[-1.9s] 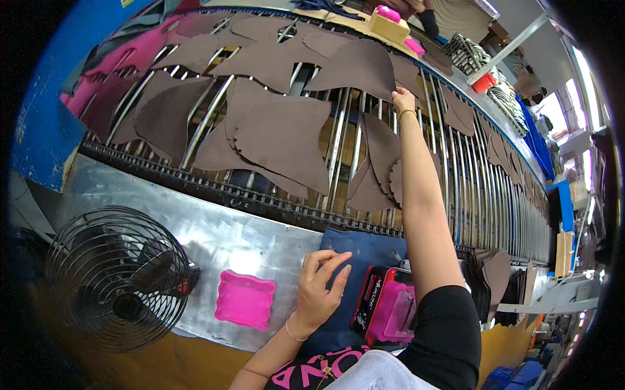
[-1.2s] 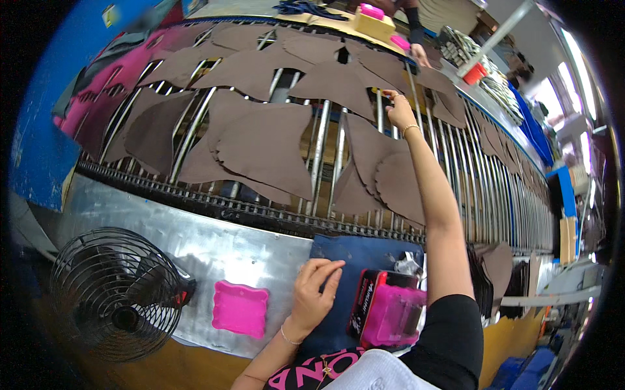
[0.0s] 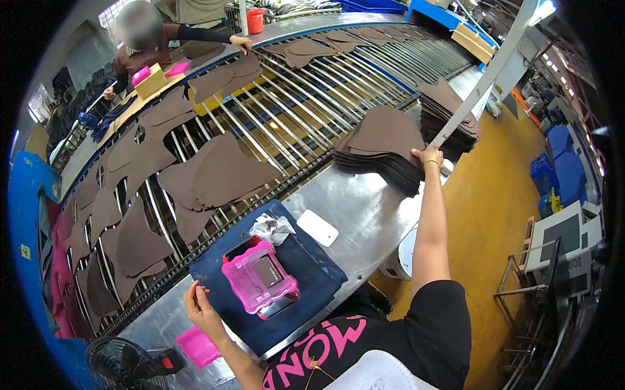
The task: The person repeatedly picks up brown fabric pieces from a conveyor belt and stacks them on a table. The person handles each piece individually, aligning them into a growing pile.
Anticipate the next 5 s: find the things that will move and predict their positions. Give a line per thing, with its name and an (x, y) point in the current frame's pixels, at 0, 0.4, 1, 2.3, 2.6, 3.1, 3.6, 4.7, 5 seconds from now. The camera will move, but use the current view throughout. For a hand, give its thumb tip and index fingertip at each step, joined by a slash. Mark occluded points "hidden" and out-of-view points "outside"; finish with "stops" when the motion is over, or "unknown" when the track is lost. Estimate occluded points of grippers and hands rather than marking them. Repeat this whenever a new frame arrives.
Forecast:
brown fabric piece: (388, 134) (390, 131) (328, 100) (305, 248) (357, 178) (282, 112) (269, 134) stops
brown fabric piece: hidden hidden hidden (386, 132) (386, 132) (386, 132) (386, 132) (256, 126) (186, 210)
left hand: (198, 288)/(199, 282) (199, 286)/(199, 280) (193, 250)/(180, 234) (230, 280)/(227, 277) (285, 257)/(275, 248) (210, 279)/(195, 265) (197, 285)/(183, 269) (193, 243)/(165, 220) (143, 282)/(143, 275)
right hand: (412, 151)/(430, 150) (411, 150)/(429, 148) (391, 122)/(391, 106) (352, 229)/(342, 227) (410, 190)/(414, 191) (289, 146)/(289, 137) (369, 137)/(373, 141) (351, 142)/(342, 134) (271, 236)/(265, 220)

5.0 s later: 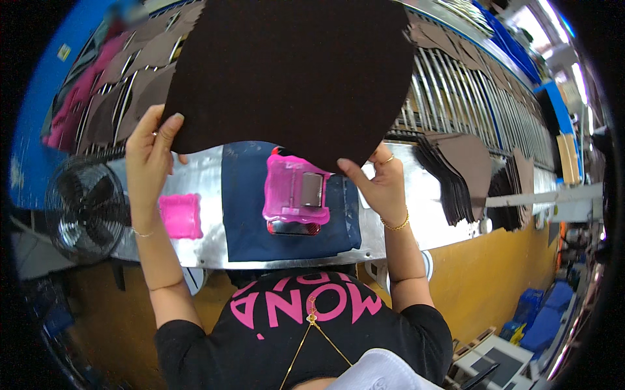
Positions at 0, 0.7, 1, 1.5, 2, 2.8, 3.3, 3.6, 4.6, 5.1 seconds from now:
brown fabric piece: (293, 78) (317, 182) (414, 201) (394, 84) (339, 103) stops
brown fabric piece: (468, 164) (468, 164) (468, 164) (468, 164) (468, 164) (468, 162) (414, 75) (293, 84) (437, 178) (452, 101)
left hand: (180, 118)/(184, 113) (239, 175)/(238, 171) (317, 194)/(315, 185) (262, 154)/(261, 133) (217, 159)/(214, 139) (232, 161)/(232, 143) (268, 140)/(254, 102) (173, 143)/(173, 128) (322, 194)/(321, 187) (402, 16)/(404, 12)
right hand: (342, 162)/(348, 145) (371, 212)/(370, 202) (447, 216)/(448, 210) (434, 110)/(436, 105) (442, 119)/(449, 115) (477, 199)/(487, 199) (464, 153)/(460, 150) (347, 165)/(356, 142) (443, 223)/(448, 218) (466, 148)/(470, 148)

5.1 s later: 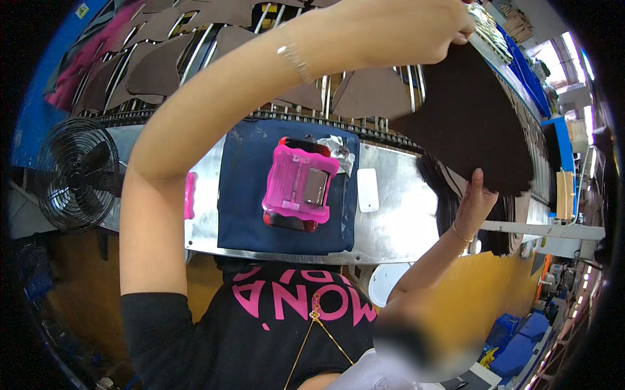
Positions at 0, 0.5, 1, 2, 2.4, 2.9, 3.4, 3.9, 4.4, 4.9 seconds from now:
brown fabric piece: (469, 122) (406, 61) (375, 67) (351, 63) stops
brown fabric piece: (473, 179) (473, 179) (473, 179) (481, 182) (467, 81) (273, 85) (334, 182) (455, 133) outside (280, 11)
left hand: (442, 31)/(445, 27) (457, 1)/outside (247, 18)/outside (225, 102)/(225, 72) (284, 111)/(273, 64) (136, 119)/(137, 110) (245, 163)/(244, 157) (319, 143)/(325, 123) (286, 162)/(308, 145) (296, 180)/(309, 149)
right hand: (472, 169)/(475, 169) (420, 110)/(419, 119) (380, 88)/(383, 91) (483, 207)/(485, 208) (463, 162)/(461, 151) (310, 176)/(313, 165) (375, 216)/(377, 208) (465, 200)/(467, 193) (337, 20)/(337, 16) (318, 24)/(318, 18)

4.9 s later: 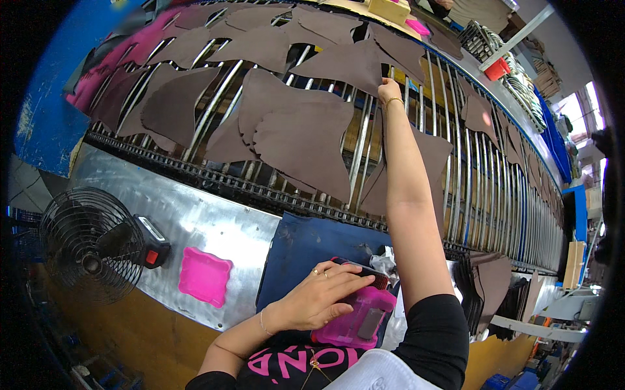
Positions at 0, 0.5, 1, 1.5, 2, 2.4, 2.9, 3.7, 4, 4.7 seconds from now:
brown fabric piece: (344, 64) (359, 79) stops
brown fabric piece: (492, 280) (492, 280) (492, 280) (492, 277) (454, 221) (387, 235) (417, 350) (489, 209) (423, 167) (436, 202)
brown fabric piece: hidden hidden hidden hidden (495, 289) (495, 289) (495, 289) (495, 289) (490, 278) (531, 285)
left hand: (355, 311)/(372, 277) (354, 303)/(369, 267) (325, 290)/(345, 252) (322, 287)/(340, 249) (354, 255)/(353, 221) (210, 260)/(206, 241) (337, 304)/(342, 300) (458, 182)/(454, 169) (390, 166)/(388, 148) (406, 206)/(403, 183)
right hand: (381, 88)/(380, 80) (450, 145)/(449, 134) (483, 300)/(484, 308) (490, 308)/(499, 303) (465, 308)/(476, 290) (376, 316)/(378, 312) (420, 337)/(420, 328) (496, 306)/(503, 304) (473, 309)/(482, 315) (511, 313)/(516, 312)

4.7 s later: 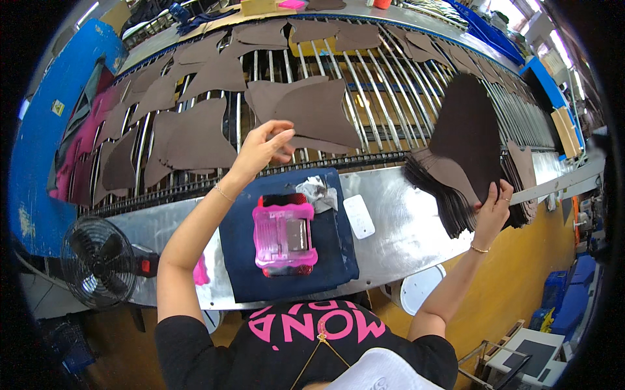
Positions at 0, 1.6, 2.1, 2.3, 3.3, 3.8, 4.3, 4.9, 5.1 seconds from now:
brown fabric piece: (467, 132) (411, 121) (376, 109) (377, 122) stops
brown fabric piece: (444, 171) (444, 171) (444, 171) (444, 171) (478, 154) (276, 122) (229, 169) (411, 227) (419, 172)
left hand: (290, 134)/(288, 122) (297, 194)/(294, 190) (234, 201)/(233, 197) (238, 198)/(238, 191) (254, 190)/(258, 180) (187, 180)/(192, 174) (151, 226)/(151, 224) (298, 245)/(298, 239) (318, 234)/(319, 220)
right hand: (489, 184)/(496, 182) (433, 187)/(438, 175) (380, 134)/(384, 130) (410, 155)/(419, 154) (495, 187)/(496, 183) (341, 196)/(345, 182) (297, 232)/(306, 226) (428, 242)/(430, 234) (464, 205)/(464, 194)

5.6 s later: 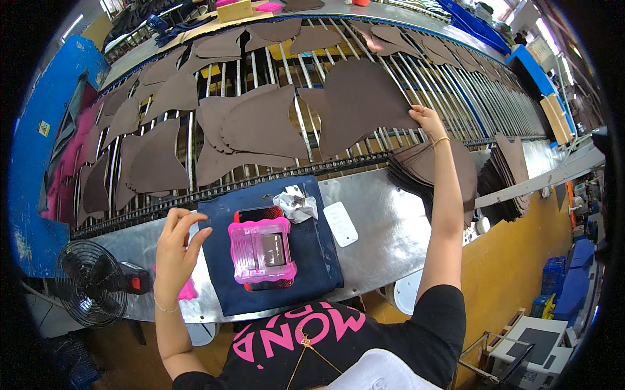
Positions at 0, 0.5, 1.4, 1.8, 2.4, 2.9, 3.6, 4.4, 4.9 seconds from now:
brown fabric piece: (361, 102) (306, 152) stops
brown fabric piece: (430, 164) (430, 164) (450, 172) hidden (206, 172) (242, 235) (310, 266) (320, 99) (328, 113)
left hand: (209, 232)/(203, 221) (202, 226)/(198, 212) (203, 228)/(199, 214) (237, 200)/(224, 172) (121, 244)/(118, 234) (187, 244)/(182, 236) (323, 179)/(325, 176) (187, 156)/(177, 127) (183, 194)/(174, 170)
right hand: (408, 112)/(409, 107) (411, 126)/(415, 121) (476, 196)/(480, 196) (458, 169)/(450, 157) (274, 232)/(272, 226) (331, 237)/(330, 230) (446, 222)/(448, 221) (340, 122)/(344, 114) (449, 179)/(458, 181)

